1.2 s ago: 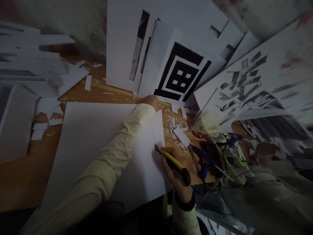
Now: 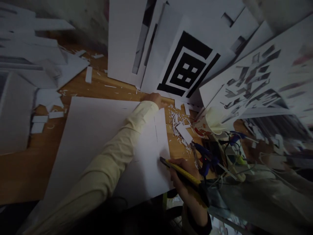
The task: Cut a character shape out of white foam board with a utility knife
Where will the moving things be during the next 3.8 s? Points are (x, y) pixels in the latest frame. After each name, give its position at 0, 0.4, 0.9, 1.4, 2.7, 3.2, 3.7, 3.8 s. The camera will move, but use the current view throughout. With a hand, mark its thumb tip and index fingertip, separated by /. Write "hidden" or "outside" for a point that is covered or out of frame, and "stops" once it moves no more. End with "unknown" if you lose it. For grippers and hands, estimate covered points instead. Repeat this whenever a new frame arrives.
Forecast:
yellow and black utility knife: (186, 178) (187, 188) (187, 190) (186, 163) (183, 158) (183, 161) (186, 164) (182, 153)
large white foam board sheet: (115, 150) (112, 154) (110, 152) (108, 149) (108, 148) stops
right hand: (171, 166)/(168, 163) (171, 175)/(168, 171) (174, 178)/(169, 172) (174, 148)/(173, 158) (168, 149)/(173, 163) stops

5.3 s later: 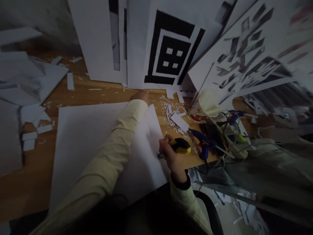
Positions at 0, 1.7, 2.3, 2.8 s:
yellow and black utility knife: (177, 147) hidden hidden (175, 166)
large white foam board sheet: (108, 151) (129, 128) (130, 134) (132, 139)
left hand: (156, 103)/(148, 101) (144, 83)/(140, 91) unknown

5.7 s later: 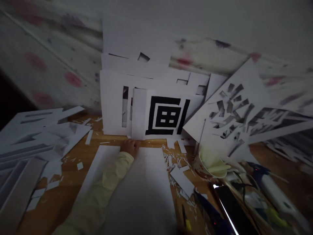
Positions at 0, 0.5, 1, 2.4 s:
large white foam board sheet: (128, 188) (128, 189) (123, 184) (121, 177)
left hand: (137, 143)/(135, 147) (145, 143)/(143, 145) (158, 145)/(153, 148) (161, 145)/(154, 150)

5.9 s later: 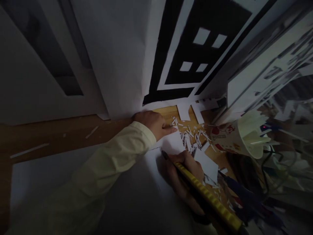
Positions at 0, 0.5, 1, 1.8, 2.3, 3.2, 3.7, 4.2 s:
yellow and black utility knife: (203, 191) (212, 184) (209, 185) (204, 187) (202, 188) (218, 182) (233, 185) (225, 181)
large white foam board sheet: (117, 206) (118, 207) (117, 207) (117, 207) (117, 207) (117, 208) (122, 212) (128, 227)
left hand: (178, 128)/(160, 133) (178, 129)/(160, 132) (178, 130)/(161, 132) (178, 129)/(161, 129) (178, 130)/(162, 130) (178, 129)/(160, 131) (169, 143)/(160, 135) (161, 153)/(158, 136)

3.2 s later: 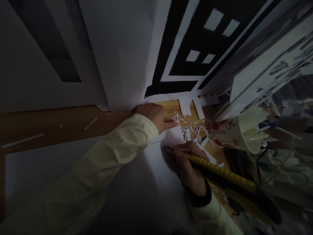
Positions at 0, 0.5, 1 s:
yellow and black utility knife: (219, 175) (234, 178) (225, 174)
large white foam board sheet: (117, 199) (123, 203) (129, 216)
left hand: (180, 123)/(161, 125) (171, 137)/(161, 129) (162, 146)/(160, 130)
right hand: (175, 150)/(173, 156) (196, 148)/(189, 152) (200, 151)/(188, 153)

